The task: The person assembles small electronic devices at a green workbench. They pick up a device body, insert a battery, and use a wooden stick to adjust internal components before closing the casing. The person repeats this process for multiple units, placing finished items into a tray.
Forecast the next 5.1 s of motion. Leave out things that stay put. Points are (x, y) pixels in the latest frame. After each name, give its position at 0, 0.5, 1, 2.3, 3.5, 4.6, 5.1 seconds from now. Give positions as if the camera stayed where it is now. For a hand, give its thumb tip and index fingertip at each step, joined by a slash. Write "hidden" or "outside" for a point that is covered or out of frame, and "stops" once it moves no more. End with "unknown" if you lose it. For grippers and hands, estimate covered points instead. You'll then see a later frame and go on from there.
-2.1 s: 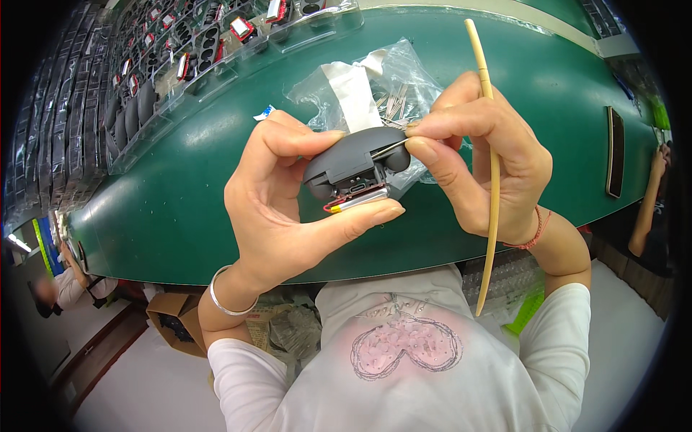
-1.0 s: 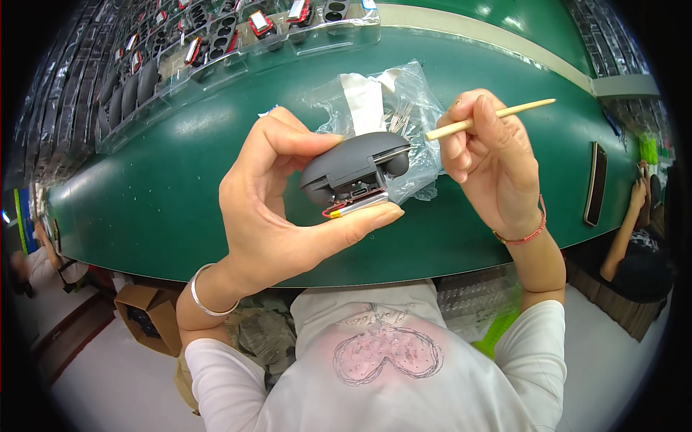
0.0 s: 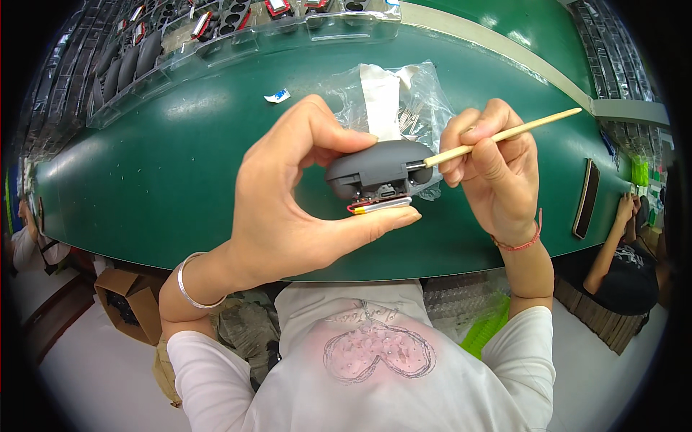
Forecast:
thin metal hinge pin: (415, 166) (418, 153) (419, 153) hidden hidden hidden hidden
left hand: (395, 215)/(366, 145) (392, 208)/(362, 136) (392, 206)/(363, 135) (393, 222)/(374, 147) (389, 215)/(376, 158) (397, 212)/(376, 150) (374, 207)/(354, 143)
right hand: (491, 144)/(472, 136) (490, 122)/(465, 127) (486, 120)/(462, 130) (520, 122)/(493, 121) (497, 187)/(475, 178) (410, 215)/(408, 169) (521, 197)/(491, 173)

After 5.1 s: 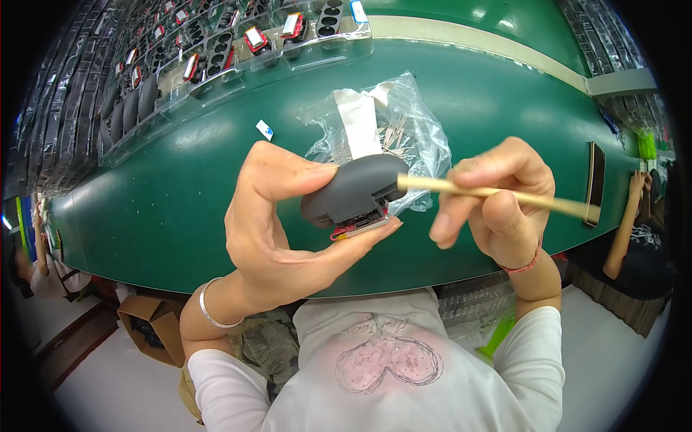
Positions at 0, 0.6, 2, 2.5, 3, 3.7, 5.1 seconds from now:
left hand: (365, 223)/(328, 170) (377, 220)/(345, 171) (383, 237)/(351, 175) (374, 225)/(341, 174) (384, 219)/(377, 185) (344, 193)/(328, 159) (357, 196)/(342, 148)
right hand: (496, 200)/(463, 180) (478, 177)/(462, 172) (490, 158)/(466, 170) (497, 152)/(437, 156) (384, 223)/(381, 179) (376, 196)/(380, 172) (389, 202)/(392, 174)

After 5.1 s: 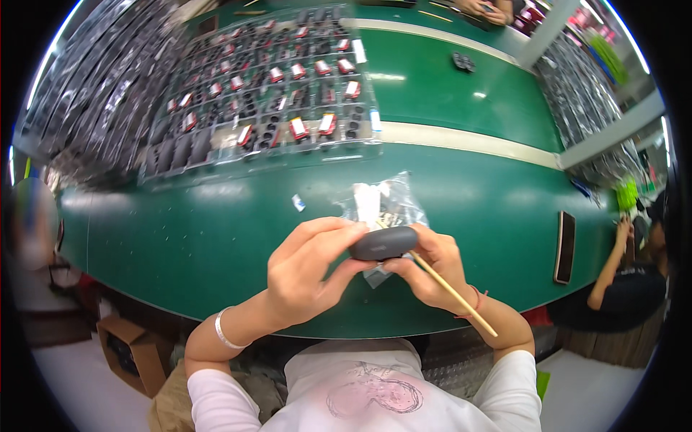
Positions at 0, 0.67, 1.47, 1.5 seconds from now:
left hand: (364, 258)/(361, 223) (374, 263)/(378, 221) (225, 140)/(214, 132) (224, 138)/(215, 129)
right hand: (386, 264)/(389, 244) (391, 256)/(393, 229) (411, 239)/(402, 222) (412, 239)/(402, 222)

